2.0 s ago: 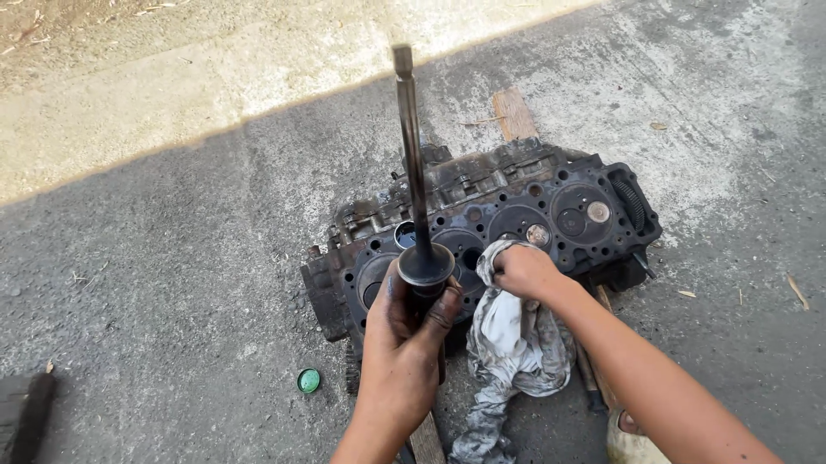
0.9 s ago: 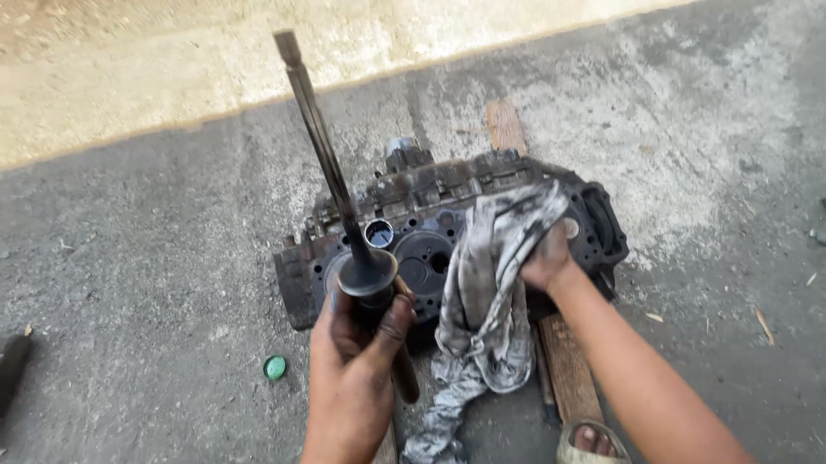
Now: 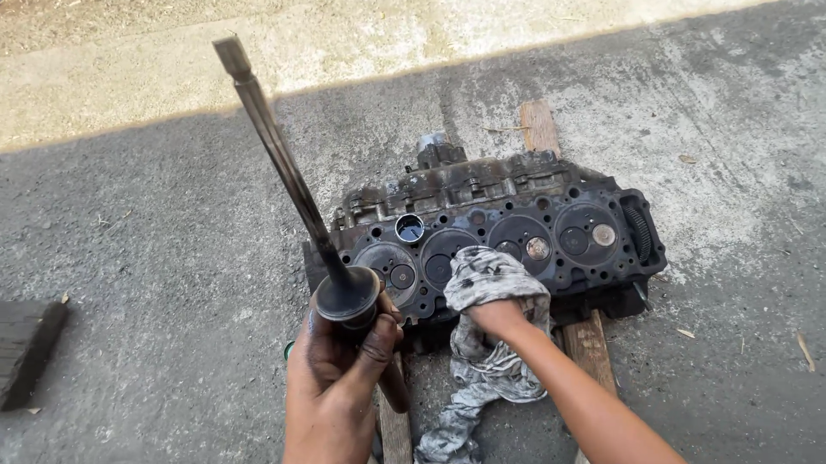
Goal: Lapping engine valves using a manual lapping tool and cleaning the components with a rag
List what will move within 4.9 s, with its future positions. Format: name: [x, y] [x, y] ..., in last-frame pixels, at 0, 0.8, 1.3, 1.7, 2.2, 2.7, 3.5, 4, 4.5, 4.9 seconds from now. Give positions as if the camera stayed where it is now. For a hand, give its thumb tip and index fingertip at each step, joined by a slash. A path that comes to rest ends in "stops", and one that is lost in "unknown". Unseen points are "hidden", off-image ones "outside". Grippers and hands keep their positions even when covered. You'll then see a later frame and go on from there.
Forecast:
metal engine valve: [294, 193] [329, 205] [341, 206] [393, 214] [484, 211] [469, 237] [425, 292] [369, 294] [360, 300] [363, 301]
black valve lapping tool: [372, 354] [376, 362] [373, 356] [398, 317] [440, 306] [471, 299] [435, 373] [352, 385] [339, 391] [366, 382]
dirty white rag: [494, 335] [480, 340] [483, 348] [493, 342] [503, 332] [512, 333] [483, 376] stops
black-handled wire brush: [333, 380] [333, 380] [333, 380] [333, 380] [333, 380] [333, 380] [333, 380] [333, 380] [310, 389] [496, 338]
left hand: [393, 330]/[382, 286] [399, 342]/[387, 295] [397, 334]/[388, 298] [427, 309]/[417, 277] [488, 300]/[467, 265] [486, 308]/[473, 269] [457, 364]/[451, 341] [371, 368]/[371, 350] [357, 381]/[359, 362] [376, 370]/[380, 351]
right hand: [467, 275]/[459, 273] [461, 289]/[467, 284] [461, 305]/[470, 286] [492, 253]/[482, 254] [496, 308]/[487, 307] [509, 313]/[499, 312] [628, 359]/[630, 358] [445, 379]/[440, 368] [410, 396]/[403, 379] [543, 358]/[556, 353]

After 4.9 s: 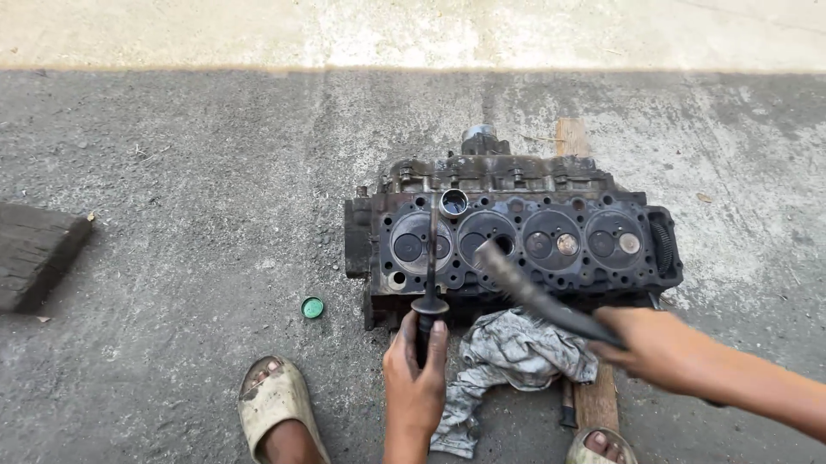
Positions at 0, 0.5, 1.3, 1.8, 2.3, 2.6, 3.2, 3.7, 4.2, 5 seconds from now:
metal engine valve: [431, 264] [506, 221] [443, 244] [459, 254] [463, 257] [496, 267] [488, 270] [460, 267] [491, 270] [505, 283]
black valve lapping tool: [425, 342] [471, 302] [433, 304] [429, 323] [443, 326] [461, 328] [458, 357] [451, 372] [460, 338] [444, 367]
black-handled wire brush: [561, 316] [521, 270] [558, 295] [548, 311] [547, 309] [520, 302] [524, 311] [586, 279] [519, 297] [517, 302]
left hand: [440, 329]/[438, 315] [486, 296]/[478, 286] [440, 296]/[445, 288] [445, 315]/[429, 306] [457, 318]/[458, 311] [482, 328]/[463, 311] [462, 330]/[472, 330] [465, 332]/[461, 323] [475, 330]/[458, 311] [479, 339]/[459, 322]
right hand: [590, 347]/[600, 346] [536, 301]/[547, 284] [576, 322]/[579, 312] [566, 338]/[570, 325] [564, 335]/[578, 327] [529, 333]/[550, 321] [539, 340]/[555, 323] [591, 303]/[597, 310] [530, 323]/[547, 328] [525, 327]/[544, 350]

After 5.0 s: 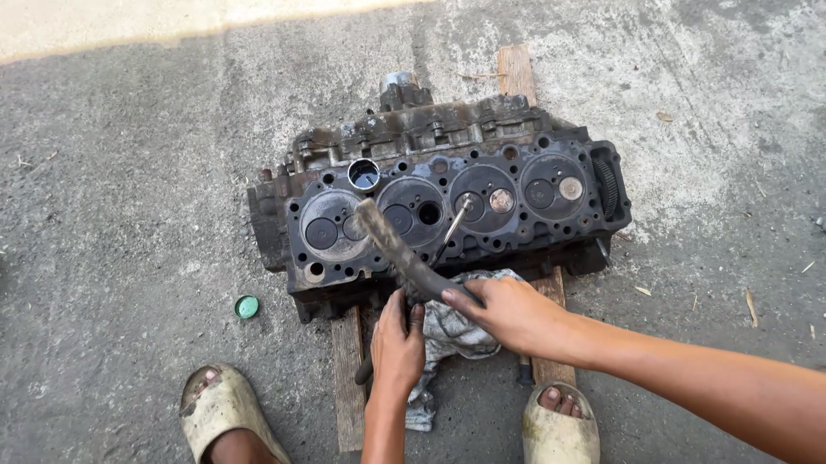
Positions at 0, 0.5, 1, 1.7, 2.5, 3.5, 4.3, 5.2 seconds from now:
metal engine valve: [443, 247] [476, 253] [438, 240] [396, 220] [435, 215] [437, 211] [438, 209] [427, 211]
black valve lapping tool: [385, 342] [401, 336] [380, 329] [310, 290] [337, 287] [336, 285] stops
black-handled wire brush: [423, 278] [427, 272] [417, 271] [436, 242] [453, 274] [444, 272] [437, 245] [497, 310]
left hand: [417, 310]/[400, 293] [439, 310]/[425, 291] [410, 294]/[389, 281] [373, 251]/[359, 238] [400, 246]/[391, 231] [395, 244]/[387, 226] [398, 241]/[387, 227] [397, 249]/[375, 225]
right hand: [449, 297]/[476, 317] [445, 286]/[472, 314] [444, 295]/[468, 313] [454, 255]/[469, 285] [473, 289]/[487, 316] [464, 288]/[482, 309] [451, 255]/[459, 272] [516, 332]/[518, 355]

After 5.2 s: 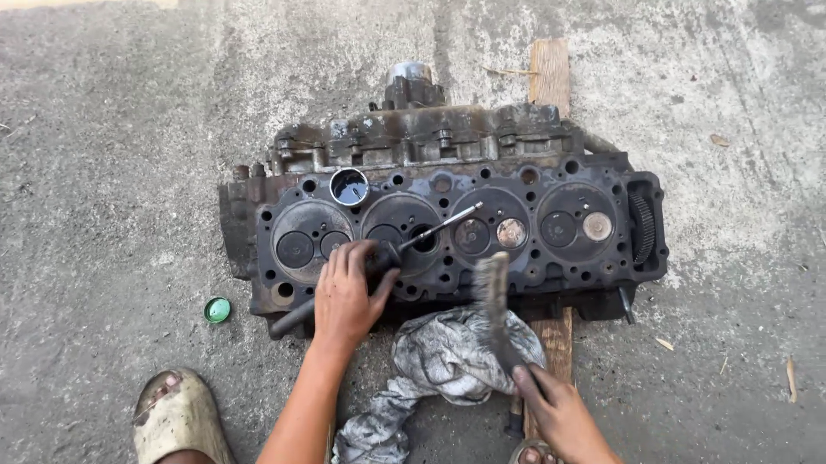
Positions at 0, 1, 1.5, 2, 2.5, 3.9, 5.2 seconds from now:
black valve lapping tool: [316, 304] [327, 300] [326, 301] [320, 304] [323, 304] [332, 312] [362, 279]
black-handled wire brush: [503, 345] [453, 303] [452, 302] [445, 298] [444, 305] [419, 235] [445, 261]
left hand: [393, 272]/[370, 244] [384, 265]/[378, 250] [385, 266]/[379, 251] [384, 267]/[379, 250] [384, 265]/[376, 250] [391, 267]/[382, 255] [379, 273]/[367, 254]
right hand: [521, 376]/[519, 401] [476, 324]/[483, 337] [476, 323]/[484, 342] [468, 309]/[477, 348] [466, 324]/[485, 356] [433, 251]/[439, 276] [452, 286]/[467, 281]

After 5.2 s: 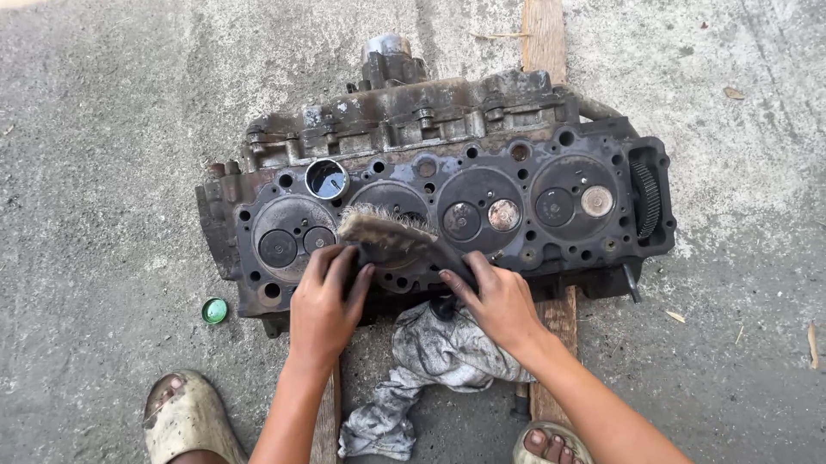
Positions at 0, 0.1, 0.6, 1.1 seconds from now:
black valve lapping tool: [351, 277] [362, 287] [413, 334] [356, 398]
black-handled wire brush: [439, 251] [439, 247] [464, 213] [464, 213]
left hand: [368, 270]/[355, 251] [368, 295]/[353, 275] [431, 342]/[424, 321] [362, 397]/[352, 396]
right hand: [446, 278]/[464, 271] [450, 274]/[472, 269] [476, 245]/[492, 242] [480, 243]/[501, 232]

